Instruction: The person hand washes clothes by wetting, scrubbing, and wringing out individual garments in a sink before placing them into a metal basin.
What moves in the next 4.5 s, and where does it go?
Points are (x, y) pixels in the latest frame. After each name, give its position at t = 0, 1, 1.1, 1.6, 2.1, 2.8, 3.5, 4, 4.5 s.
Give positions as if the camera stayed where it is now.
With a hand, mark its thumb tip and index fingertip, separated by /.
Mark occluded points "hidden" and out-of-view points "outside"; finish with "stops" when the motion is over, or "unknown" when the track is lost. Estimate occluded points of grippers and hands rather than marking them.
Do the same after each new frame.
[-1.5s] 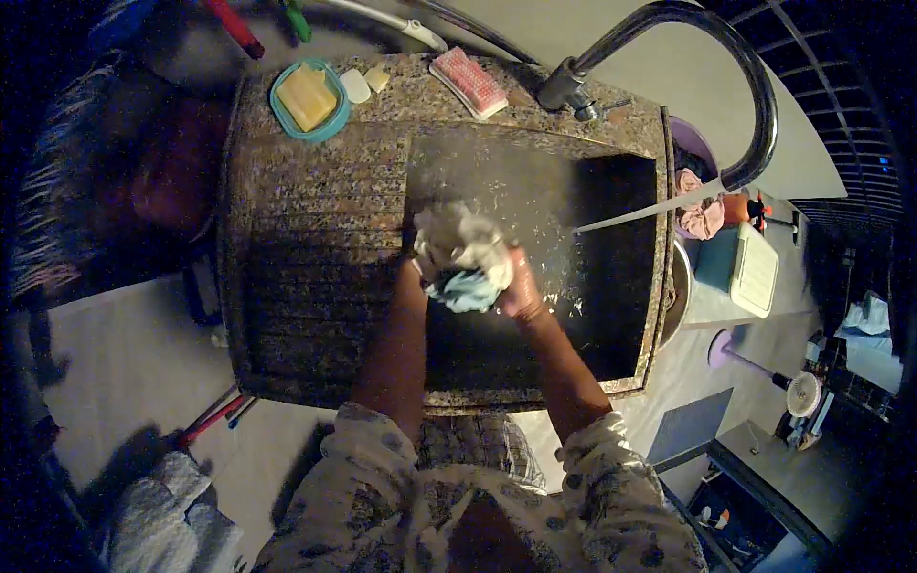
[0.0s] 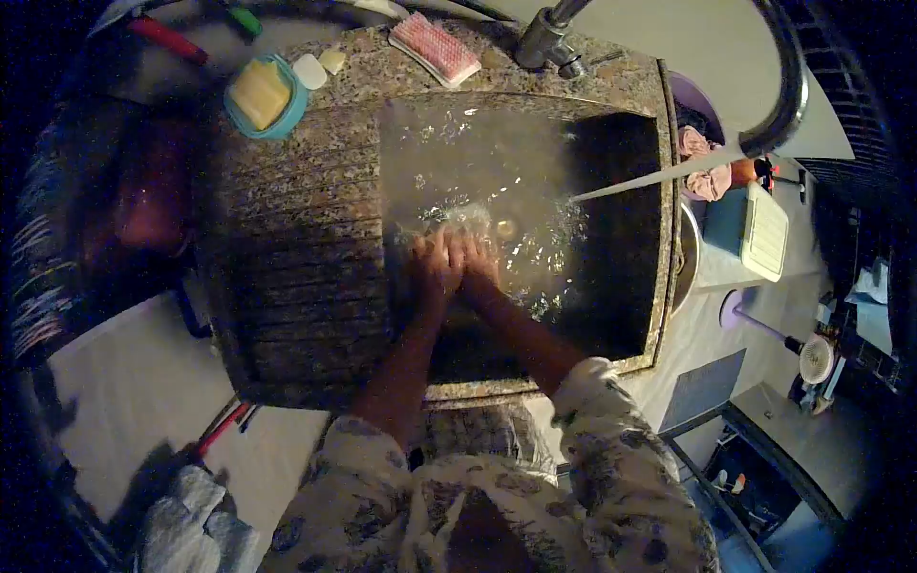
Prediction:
white and teal shirt: (458, 229) (456, 248) (462, 246) (466, 261) (444, 282) (307, 259) (273, 321) (264, 287) (264, 259)
left hand: (455, 245)/(441, 229) (440, 255)/(426, 232) (447, 243)/(432, 225) (437, 208)/(418, 200) (457, 279)/(454, 249) (212, 287)/(238, 247) (255, 344)/(241, 333) (257, 287)/(242, 267) (267, 262)/(251, 231)
right hand: (444, 272)/(450, 232) (439, 280)/(439, 246) (441, 269)/(443, 235) (449, 256)/(454, 215) (476, 304)/(481, 269) (389, 220)/(363, 191) (325, 342)/(312, 293) (272, 286)/(272, 262) (273, 250)/(273, 224)

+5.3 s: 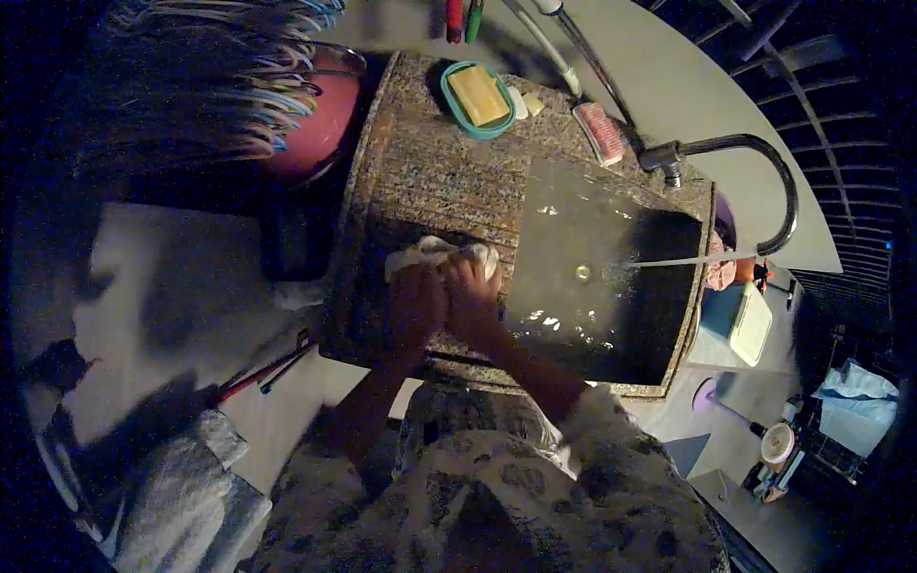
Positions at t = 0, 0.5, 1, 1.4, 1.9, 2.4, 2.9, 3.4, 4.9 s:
white and teal shirt: (441, 261) (488, 245) (554, 225) (544, 229) (563, 259) (448, 247) (436, 259) (437, 228) (457, 260)
left hand: (440, 280)/(430, 273) (465, 222)/(456, 224) (566, 266)/(564, 241) (544, 259)/(538, 242) (565, 235)/(562, 227) (428, 212)/(447, 211) (442, 300)/(430, 282) (436, 229)/(425, 218) (448, 221)/(447, 220)
right hand: (447, 287)/(448, 266) (524, 222)/(517, 228) (557, 283)/(576, 255) (551, 269)/(561, 249) (578, 275)/(585, 252) (463, 272)/(483, 240) (445, 286)/(446, 273) (438, 236)/(448, 238) (481, 237)/(488, 230)

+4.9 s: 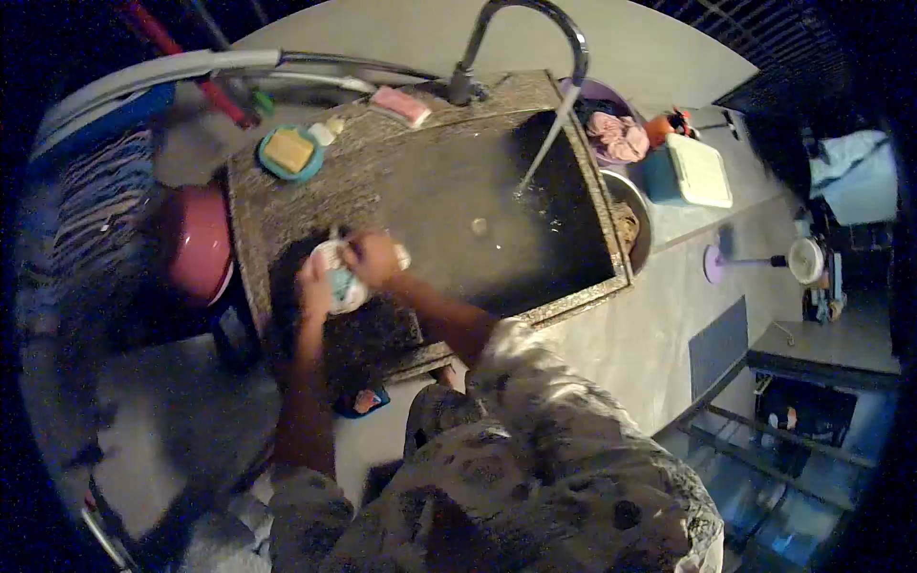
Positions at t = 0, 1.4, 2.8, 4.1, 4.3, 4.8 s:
white and teal shirt: (342, 278) (445, 255) (456, 207) (509, 177) (480, 188) (435, 187)
left hand: (318, 253)/(324, 254) (429, 257)/(424, 257) (356, 163)/(344, 159) (266, 67)/(265, 41) (378, 98)/(375, 78) (447, 242)/(435, 208)
right hand: (341, 249)/(350, 240) (475, 252)/(475, 239) (536, 111)/(531, 127) (738, 74)/(707, 74) (601, 100)/(585, 103) (452, 253)/(445, 207)

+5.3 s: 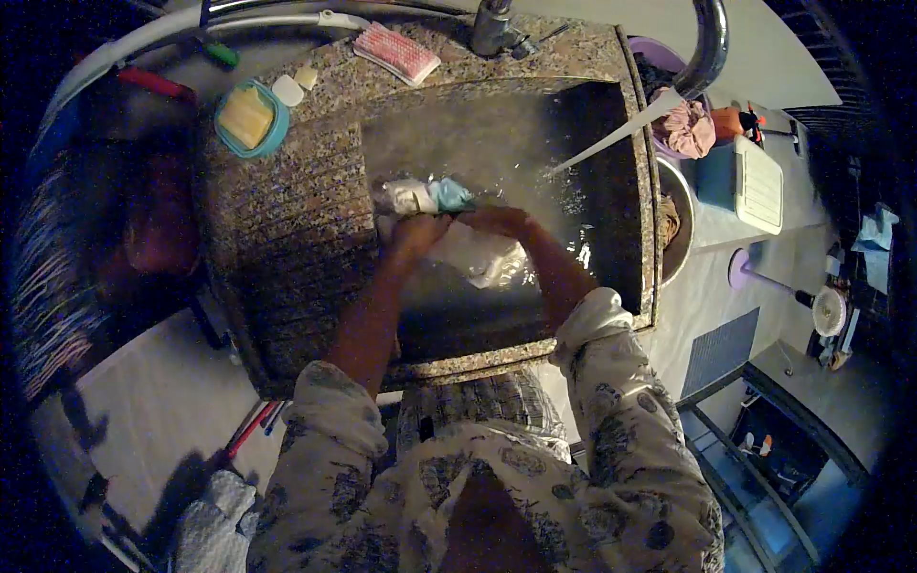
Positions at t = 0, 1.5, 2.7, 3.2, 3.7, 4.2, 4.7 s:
white and teal shirt: (451, 229) (466, 240) (509, 254) (491, 249) (491, 198) (474, 205) (454, 231)
left hand: (449, 220)/(434, 228) (405, 253)/(402, 239) (440, 202)/(449, 207) (406, 222)/(407, 198) (442, 177)/(431, 166) (440, 201)/(425, 188) (401, 180)/(399, 174)
right hand: (455, 219)/(454, 211) (538, 218)/(531, 206) (572, 237)/(555, 228) (594, 267)/(596, 248) (480, 192)/(505, 156) (472, 221)/(477, 200) (523, 191)/(520, 165)

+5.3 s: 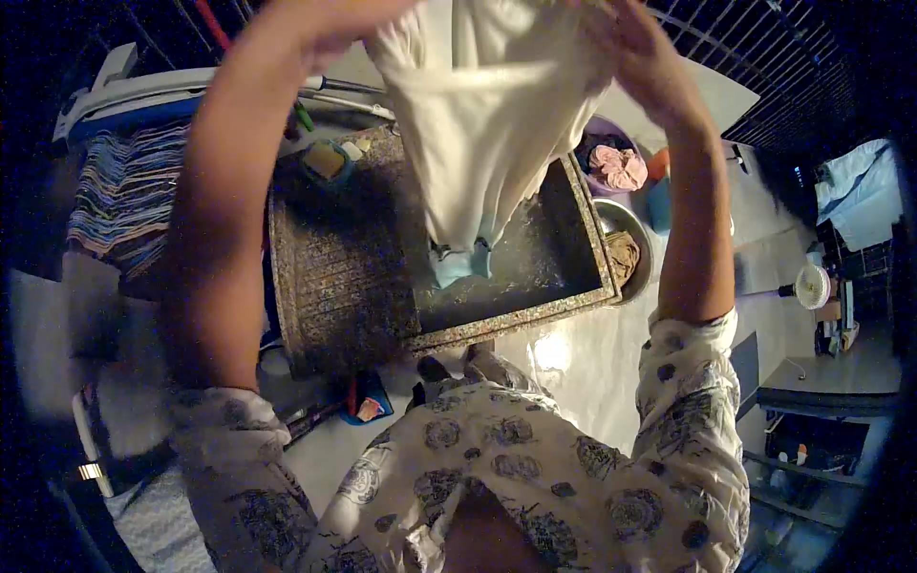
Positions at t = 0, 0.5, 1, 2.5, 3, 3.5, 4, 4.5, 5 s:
white and teal shirt: (480, 115) (460, 247) (451, 265) (362, 228) (361, 264) (353, 278) (353, 270) (428, 233) (441, 244)
left hand: outside (453, 252)/(434, 223) (442, 277)/(438, 259) (336, 290)/(305, 278) (343, 259)/(333, 255) (338, 297)/(334, 296) (343, 286)/(333, 282) (434, 256)/(419, 243) (445, 249)/(432, 247)
right hand: (576, 43)/(565, 19) (474, 251)/(470, 226) (465, 272)/(458, 259) (395, 169)/(384, 165) (352, 255)/(358, 241) (356, 297)/(357, 277) (352, 294)/(354, 279) (444, 223)/(455, 215) (449, 248)/(455, 230)

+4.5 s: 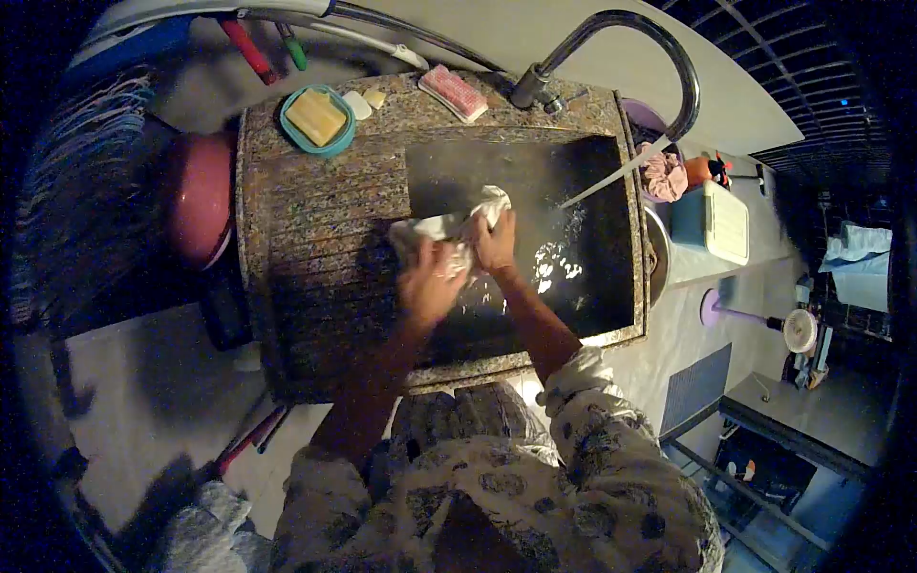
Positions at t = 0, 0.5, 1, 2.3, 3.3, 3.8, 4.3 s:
white and teal shirt: (451, 233) (451, 237) (433, 231) (362, 276) (371, 323) (368, 338) (345, 314)
left hand: (460, 270)/(441, 250) (462, 242)/(446, 236) (442, 225)/(432, 215) (330, 268)/(321, 256) (332, 323)/(326, 315) (318, 335)/(318, 335) (312, 277)/(329, 277)
right hand: (473, 220)/(486, 209) (463, 236)/(473, 214) (448, 213)/(425, 208) (332, 261)/(344, 268) (340, 322)/(341, 300) (309, 323)/(315, 311) (348, 297)/(356, 286)

